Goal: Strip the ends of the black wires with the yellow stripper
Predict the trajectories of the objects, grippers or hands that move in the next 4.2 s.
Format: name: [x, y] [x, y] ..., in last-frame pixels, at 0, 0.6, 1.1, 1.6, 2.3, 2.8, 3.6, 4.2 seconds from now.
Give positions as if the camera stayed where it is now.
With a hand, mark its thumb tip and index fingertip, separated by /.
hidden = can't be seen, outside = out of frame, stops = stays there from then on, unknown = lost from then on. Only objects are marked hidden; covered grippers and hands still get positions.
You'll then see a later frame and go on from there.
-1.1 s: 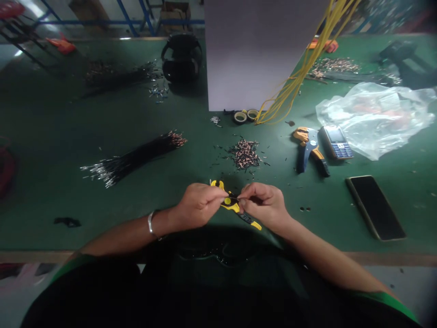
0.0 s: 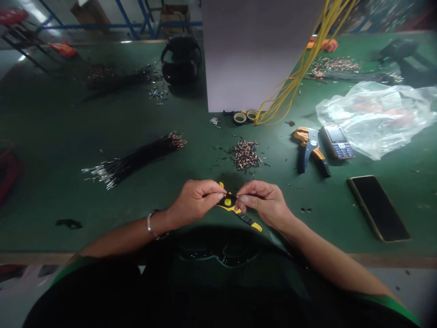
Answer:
yellow and black wire stripper: [231, 204] [231, 204] [231, 204] [234, 200] [237, 194] [238, 194] [239, 196] [238, 198]
single black wire: [230, 194] [212, 176] [201, 160] [183, 150] [196, 157] [198, 160] [202, 164] [204, 165]
left hand: [221, 194]/[227, 196] [224, 187]/[222, 200] [213, 171]/[214, 175] [197, 158]/[200, 162] [203, 162]/[205, 165] [205, 164]/[208, 166] [209, 168]/[213, 170] [210, 170]/[213, 172]
right hand: [241, 200]/[240, 197] [244, 191]/[243, 190] [235, 198]/[235, 194] [238, 207]/[238, 196] [257, 216]/[234, 196] [244, 221]/[229, 195] [240, 219]/[228, 196] [236, 213]/[229, 196]

